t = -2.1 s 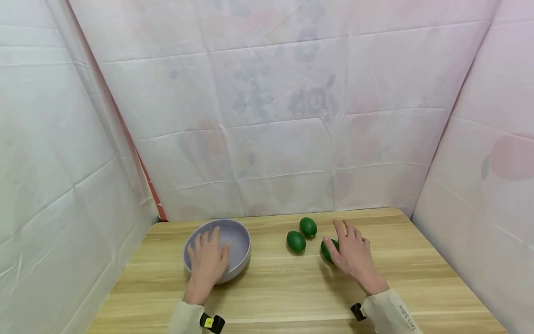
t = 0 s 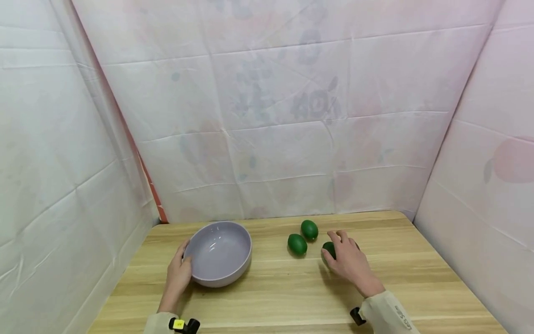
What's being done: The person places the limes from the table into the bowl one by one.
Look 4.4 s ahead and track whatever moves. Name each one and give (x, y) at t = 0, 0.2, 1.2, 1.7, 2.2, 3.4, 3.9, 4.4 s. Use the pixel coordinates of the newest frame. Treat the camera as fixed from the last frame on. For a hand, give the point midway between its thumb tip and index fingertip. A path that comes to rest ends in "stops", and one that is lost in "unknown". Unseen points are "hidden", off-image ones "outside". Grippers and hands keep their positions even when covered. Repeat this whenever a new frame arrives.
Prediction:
green lime: (330, 252) (330, 252) (331, 252) (330, 252) (329, 253) (322, 250) (311, 247) (300, 241)
right hand: (336, 244) (337, 246) (334, 252) (333, 255) (333, 256) (325, 250) (313, 247) (301, 243)

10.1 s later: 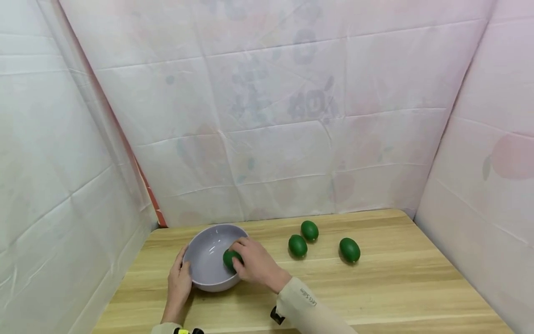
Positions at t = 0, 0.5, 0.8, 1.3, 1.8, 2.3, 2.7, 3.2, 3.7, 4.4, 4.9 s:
right hand: (237, 259) (251, 247) (260, 240) (278, 230) (288, 230) (295, 233) (295, 237) (295, 241) (295, 244) (295, 248) (296, 251)

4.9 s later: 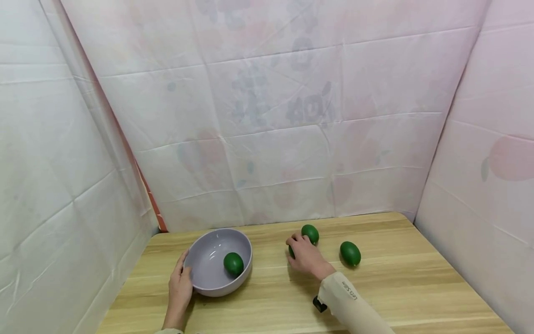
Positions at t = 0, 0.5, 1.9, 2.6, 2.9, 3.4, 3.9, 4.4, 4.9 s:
green lime: (297, 250) (296, 249) (295, 249) (286, 241) (274, 239) (257, 244) (247, 251) (236, 257) (228, 266)
right hand: (296, 254) (295, 254) (294, 252) (284, 243) (272, 241) (255, 246) (245, 254) (233, 260) (226, 269)

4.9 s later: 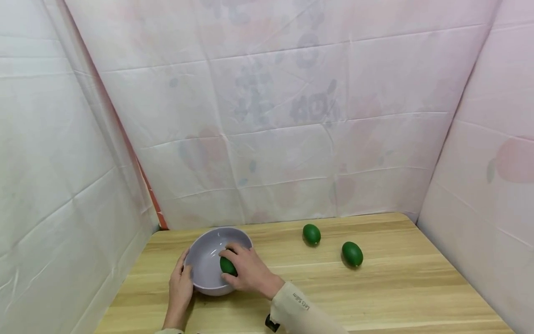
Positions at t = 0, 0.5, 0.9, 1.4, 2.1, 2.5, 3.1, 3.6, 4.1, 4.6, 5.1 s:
right hand: (227, 268) (222, 272) (222, 273) (224, 273) (228, 274) (229, 274) (229, 274) (231, 272) (238, 263) (257, 249) (281, 234)

